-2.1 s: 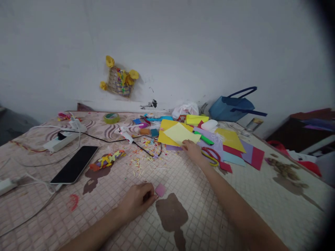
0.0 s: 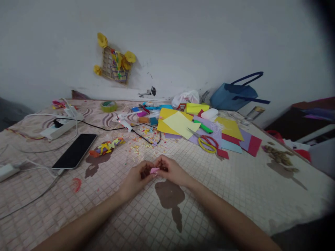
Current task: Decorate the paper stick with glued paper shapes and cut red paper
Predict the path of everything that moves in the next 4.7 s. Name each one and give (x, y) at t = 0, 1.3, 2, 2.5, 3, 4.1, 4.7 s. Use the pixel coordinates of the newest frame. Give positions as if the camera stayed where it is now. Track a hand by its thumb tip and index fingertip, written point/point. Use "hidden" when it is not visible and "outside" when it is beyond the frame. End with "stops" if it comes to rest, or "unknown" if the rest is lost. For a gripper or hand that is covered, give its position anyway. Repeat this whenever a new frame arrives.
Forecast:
small pink paper cutout: (154, 171) (158, 168) (157, 179) (158, 180) (154, 169) (164, 183) (164, 183)
thin white strip: hidden hidden (169, 153) (166, 152) (169, 151) (159, 158) hidden
left hand: (157, 174)/(156, 171) (148, 162)/(148, 166) (149, 169)/(151, 170) (159, 185)/(160, 181) (157, 167)/(156, 171) (159, 151)/(159, 155) (156, 159)/(156, 161)
right hand: (154, 173)/(156, 168) (159, 167)/(160, 167) (174, 154)/(173, 153) (170, 152)/(171, 152) (170, 145)/(167, 148) (158, 159)/(161, 163) (215, 150)/(216, 150)

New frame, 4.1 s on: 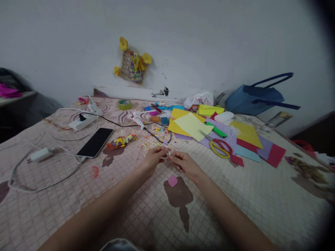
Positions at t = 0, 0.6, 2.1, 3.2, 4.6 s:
small red paper square: (237, 160) (238, 153) (190, 170) (183, 162) (176, 156)
left hand: (170, 149)/(170, 153) (166, 156)/(166, 158) (172, 180)/(175, 176) (182, 154)/(179, 157) (140, 141)/(141, 133)
right hand: (169, 156)/(171, 161) (228, 154)/(230, 155) (187, 167)/(188, 169) (179, 158)/(179, 160) (173, 153)/(176, 156)

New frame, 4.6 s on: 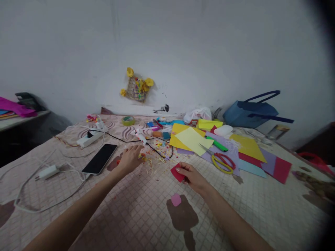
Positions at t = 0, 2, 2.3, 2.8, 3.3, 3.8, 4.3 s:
paper stick with pink and yellow shapes: hidden (97, 95) (149, 113) (168, 138) (144, 150) (139, 147) (139, 147)
left hand: (143, 157)/(144, 149) (93, 87)/(103, 74) (144, 103)/(160, 94) (160, 119)/(174, 113) (139, 148)/(151, 140) (106, 162)/(99, 150) (111, 158)/(101, 147)
right hand: (175, 169)/(178, 172) (178, 172)/(181, 178) (176, 154)/(174, 152) (175, 144)/(170, 140) (163, 155)/(164, 151) (184, 160)/(183, 159) (183, 167)/(181, 166)

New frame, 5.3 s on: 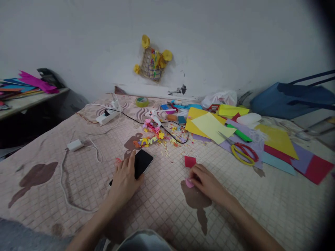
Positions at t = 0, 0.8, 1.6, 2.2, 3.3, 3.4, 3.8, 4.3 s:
small pink paper cutout: (189, 183) (192, 167) stops
smartphone: (133, 169) (133, 173) (134, 172) (129, 154) (129, 156) (130, 155) (123, 150) (123, 153)
paper stick with yellow stars and orange tip: (148, 141) (150, 141) (133, 131) stops
left hand: (140, 172)/(136, 151) (142, 145)/(144, 136) (141, 173)/(138, 152) (137, 155)/(129, 138) (136, 160)/(129, 143) (135, 160)/(129, 143) (129, 154)/(119, 139) (179, 167)/(179, 157)
right hand: (192, 179)/(191, 181) (201, 156)/(200, 156) (202, 156)/(201, 157) (202, 157)/(200, 157) (199, 159)/(197, 159) (198, 159)/(197, 159) (199, 159)/(197, 159) (193, 165)/(194, 164)

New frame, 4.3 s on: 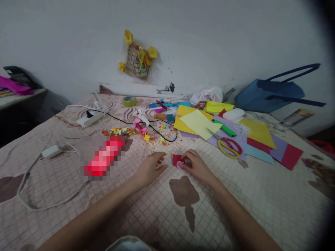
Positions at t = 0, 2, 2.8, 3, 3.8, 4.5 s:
small pink paper cutout: (180, 165) (172, 158) (173, 160) (173, 158) (189, 142) (179, 151)
red and yellow scissors: (226, 144) (208, 139) (184, 152) (185, 151) (202, 137) (190, 147)
left hand: (166, 166)/(167, 156) (173, 158)/(169, 161) (174, 159)/(170, 164) (173, 158)/(170, 162) (172, 157)/(170, 158) (179, 152)/(176, 156)
right hand: (181, 163)/(182, 162) (206, 143)/(203, 143) (175, 159)/(180, 156) (176, 158)/(181, 156) (192, 142)/(198, 140) (182, 153)/(187, 151)

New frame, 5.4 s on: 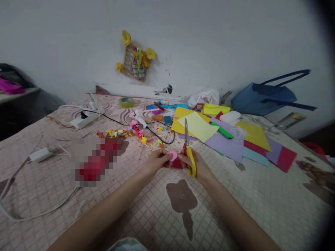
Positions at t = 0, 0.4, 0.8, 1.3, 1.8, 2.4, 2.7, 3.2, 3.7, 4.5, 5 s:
small pink paper cutout: (173, 155) (174, 159) (174, 157) (182, 144) (185, 146) stops
small red paper square: (176, 163) (176, 163) (176, 163) (176, 163) (179, 159) (181, 159) (181, 159) (183, 156) (181, 154) (181, 153) (160, 136)
red and yellow scissors: (188, 151) (188, 152) (191, 152) (206, 145) (201, 146) (194, 150) (193, 150) (196, 150) (193, 152) (197, 151) (183, 168)
left hand: (175, 155)/(170, 158) (178, 158)/(173, 161) (176, 157)/(171, 160) (182, 145)/(180, 144) (175, 158)/(175, 158) (180, 159)/(174, 160) (178, 157)/(173, 161) (180, 162)/(179, 149) (173, 153)/(175, 150) (176, 151)/(172, 153) (157, 135)/(156, 137)
right hand: (179, 156)/(183, 155) (178, 158)/(183, 156) (180, 155)/(185, 154) (196, 147)/(202, 146) (192, 151)/(197, 149) (184, 155)/(190, 153) (183, 155)/(190, 154) (186, 152)/(191, 152) (184, 155)/(188, 154) (186, 152)/(190, 153) (188, 160)/(175, 177)

